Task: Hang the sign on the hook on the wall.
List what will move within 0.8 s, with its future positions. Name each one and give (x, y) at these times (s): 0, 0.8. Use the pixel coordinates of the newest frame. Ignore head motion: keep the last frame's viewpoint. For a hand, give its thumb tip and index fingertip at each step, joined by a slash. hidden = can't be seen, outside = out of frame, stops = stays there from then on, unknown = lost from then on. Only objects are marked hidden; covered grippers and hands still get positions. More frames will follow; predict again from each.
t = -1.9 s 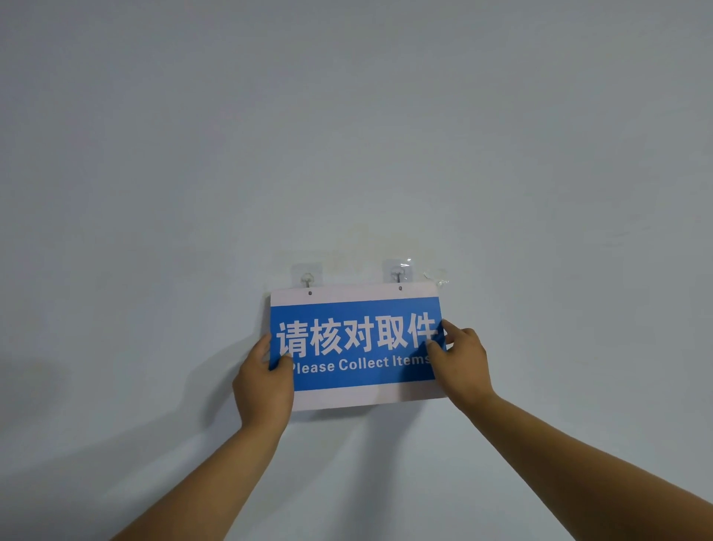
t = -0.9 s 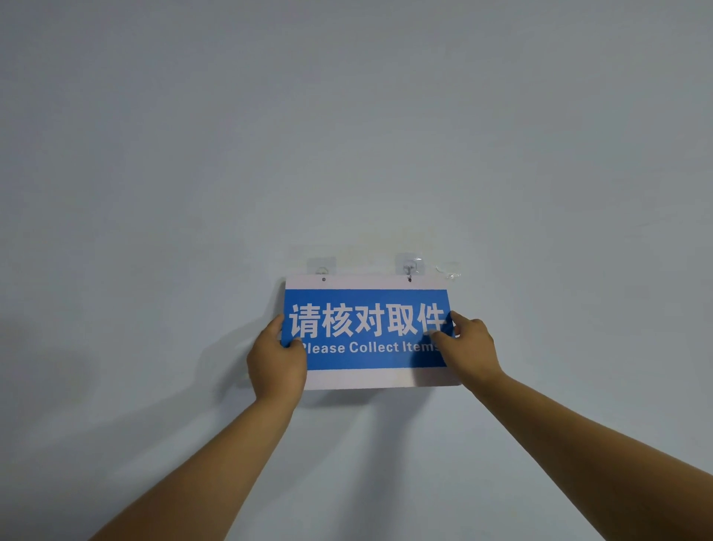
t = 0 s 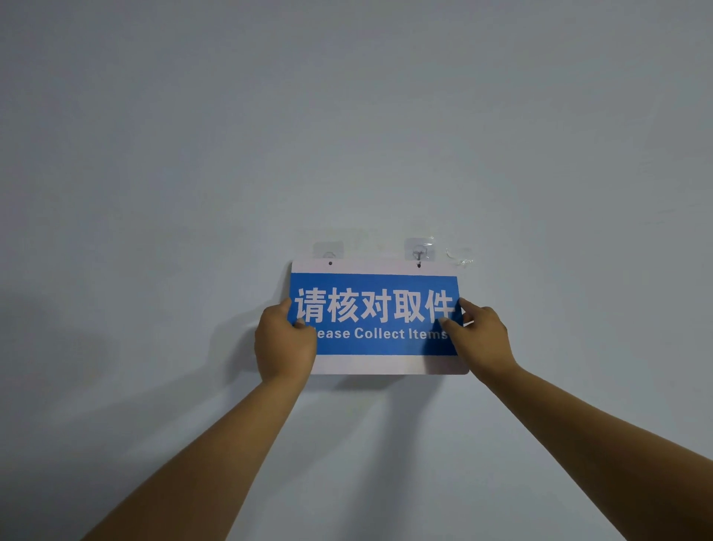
left hand: (295, 326)/(297, 310) (315, 335)/(307, 317)

